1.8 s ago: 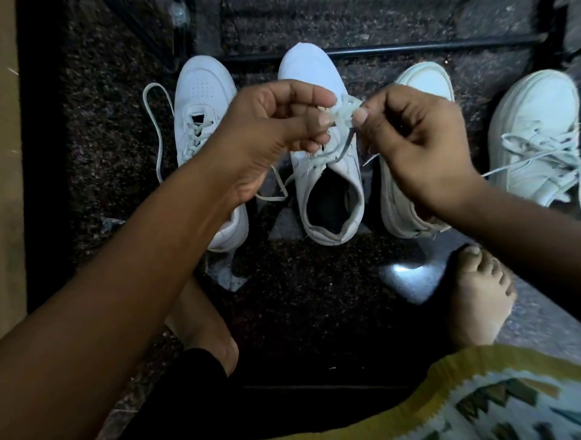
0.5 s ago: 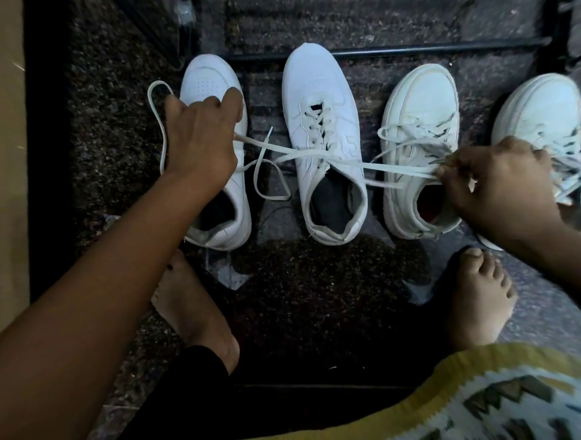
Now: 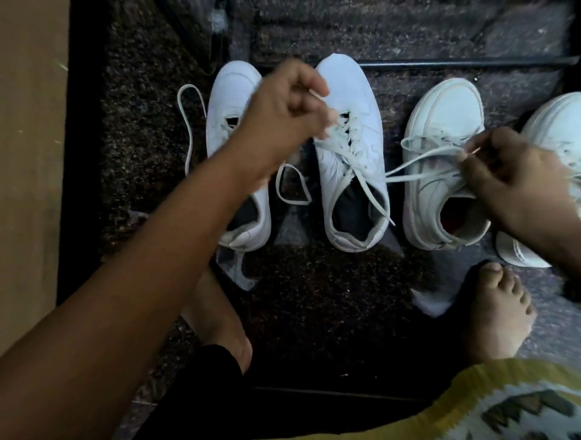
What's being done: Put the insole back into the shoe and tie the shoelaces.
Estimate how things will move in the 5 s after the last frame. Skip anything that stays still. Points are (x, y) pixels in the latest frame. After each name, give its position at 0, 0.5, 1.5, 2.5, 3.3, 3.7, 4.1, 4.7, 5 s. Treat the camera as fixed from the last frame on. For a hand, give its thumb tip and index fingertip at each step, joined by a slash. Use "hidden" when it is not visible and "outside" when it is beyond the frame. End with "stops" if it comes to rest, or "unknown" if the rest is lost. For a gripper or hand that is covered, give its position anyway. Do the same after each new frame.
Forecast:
white low-top sneaker: (231, 136) (231, 136) (218, 158) (237, 166) (228, 157) (225, 162) (218, 157) (230, 157) (234, 157)
left hand: (336, 121)/(327, 93) (170, 168)/(180, 133) (166, 144)/(163, 145) (182, 175)/(170, 155) (201, 119)/(197, 136) (208, 122)/(206, 139) (128, 133)/(124, 142) unknown
right hand: (457, 151)/(461, 151) (292, 190)/(281, 156) (231, 66)/(260, 79) (215, 85)/(210, 121) (238, 94)/(255, 113) (212, 138)/(225, 164) (296, 70)/(308, 120) unknown

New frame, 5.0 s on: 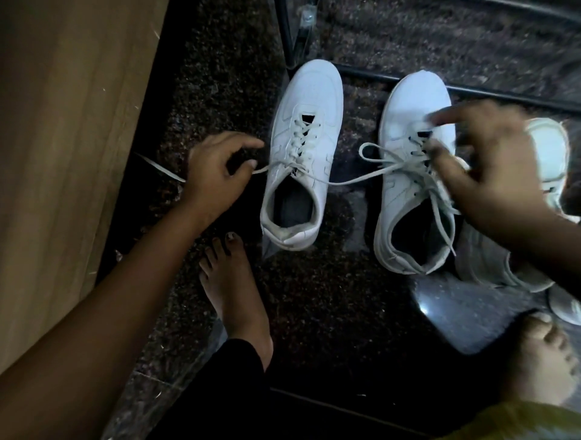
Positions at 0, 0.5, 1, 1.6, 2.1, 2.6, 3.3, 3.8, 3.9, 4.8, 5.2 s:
left hand: (254, 159)/(259, 144) (270, 162)/(266, 162) (250, 108)/(239, 144) (277, 88)/(287, 113) (315, 137)/(318, 108) (308, 136)/(286, 109) (301, 133)/(311, 144) (242, 147)/(246, 144) (228, 150)/(232, 150) (222, 162)/(225, 168) (253, 184)/(251, 192)
right hand: (430, 139)/(430, 122) (340, 175)/(339, 178) (367, 107)/(341, 135) (324, 98)/(305, 81) (315, 121)/(335, 106) (318, 151)/(304, 114) (317, 129)/(334, 128) (367, 126)/(367, 148) (381, 138)/(384, 153) (396, 163)/(410, 175) (383, 170)/(389, 182)

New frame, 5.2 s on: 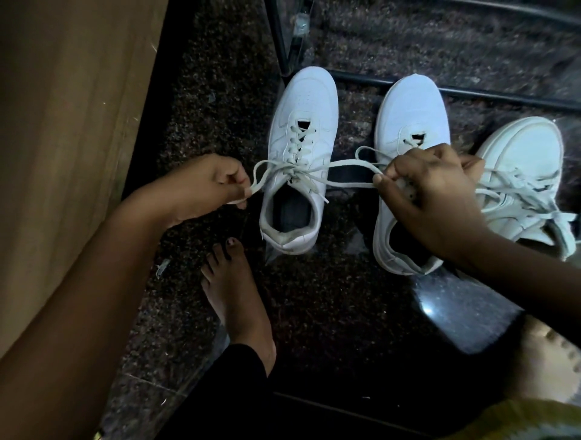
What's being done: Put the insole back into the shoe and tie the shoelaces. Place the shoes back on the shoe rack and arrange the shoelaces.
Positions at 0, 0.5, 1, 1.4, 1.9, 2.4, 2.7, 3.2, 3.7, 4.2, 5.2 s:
white low-top sneaker: (410, 145) (410, 145) (410, 145) (410, 145) (410, 145) (431, 194) (529, 238) hidden hidden hidden hidden
left hand: (251, 191)/(250, 198) (244, 150)/(231, 140) (277, 207)/(263, 200) (289, 213)/(280, 203) (292, 245)/(295, 233) (289, 242)/(293, 242) (273, 259)/(282, 246) unknown
right hand: (377, 173)/(384, 185) (349, 194)/(357, 195) (302, 216)/(325, 224) (314, 228)/(325, 225) (417, 276)/(424, 259) (434, 274)/(426, 264) (517, 304)/(509, 298) unknown

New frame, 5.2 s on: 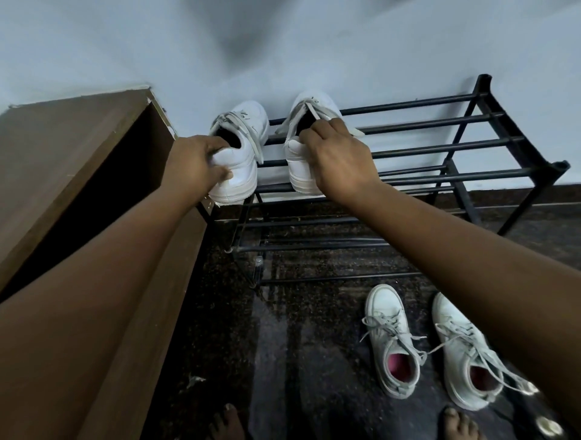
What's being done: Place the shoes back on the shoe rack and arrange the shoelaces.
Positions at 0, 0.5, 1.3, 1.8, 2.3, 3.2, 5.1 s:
off-white high-top sneaker with pink insole: (392, 341) (392, 341) (389, 328) (390, 333) (431, 330) (409, 114) hidden
off-white high-top sneaker with pink insole: (466, 354) (466, 354) (460, 341) (458, 351) (522, 355) (476, 117) hidden
left hand: (230, 173)/(230, 148) (233, 168)/(224, 141) (421, 422)/(415, 397) (398, 376)/(402, 370) (449, 408)/(442, 400) (406, 123)/(416, 123) (386, 351)/(389, 325)
right hand: (318, 149)/(306, 134) (397, 204)/(400, 170) (466, 411)/(474, 393) (485, 427)/(480, 407) outside (522, 132)/(506, 109) (473, 351)/(465, 347)

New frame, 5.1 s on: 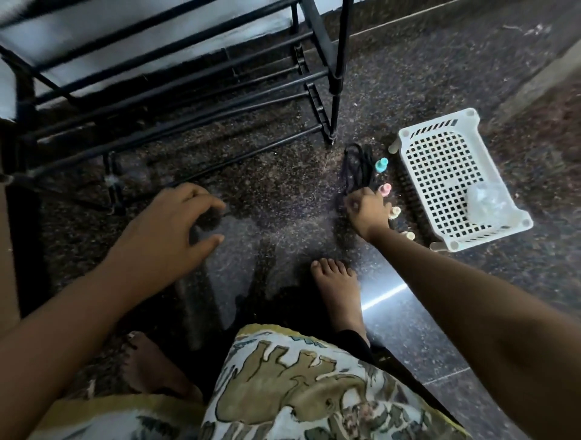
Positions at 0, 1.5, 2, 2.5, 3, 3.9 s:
black shoelace: (357, 172) outside (15, 73) (63, 256) (47, 264) (69, 138)

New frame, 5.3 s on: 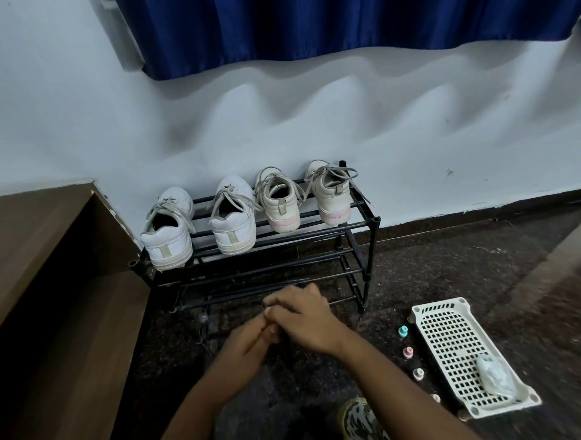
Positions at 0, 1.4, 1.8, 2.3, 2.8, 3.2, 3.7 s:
black shoelace: (275, 334) (297, 321) (285, 340) (283, 350) (286, 341) (281, 329) (287, 364)
left hand: (281, 321)/(287, 332) (236, 312)/(243, 307) (258, 307)/(274, 292) (258, 305)/(264, 278) (251, 314)/(253, 314) (248, 333)/(247, 331) (264, 338)/(267, 337)
right hand: (259, 311)/(253, 312) (281, 296)/(286, 313) (264, 302)/(262, 306) (260, 310)/(263, 319) (271, 302)/(271, 309) (301, 302)/(293, 298) (279, 323)/(268, 323)

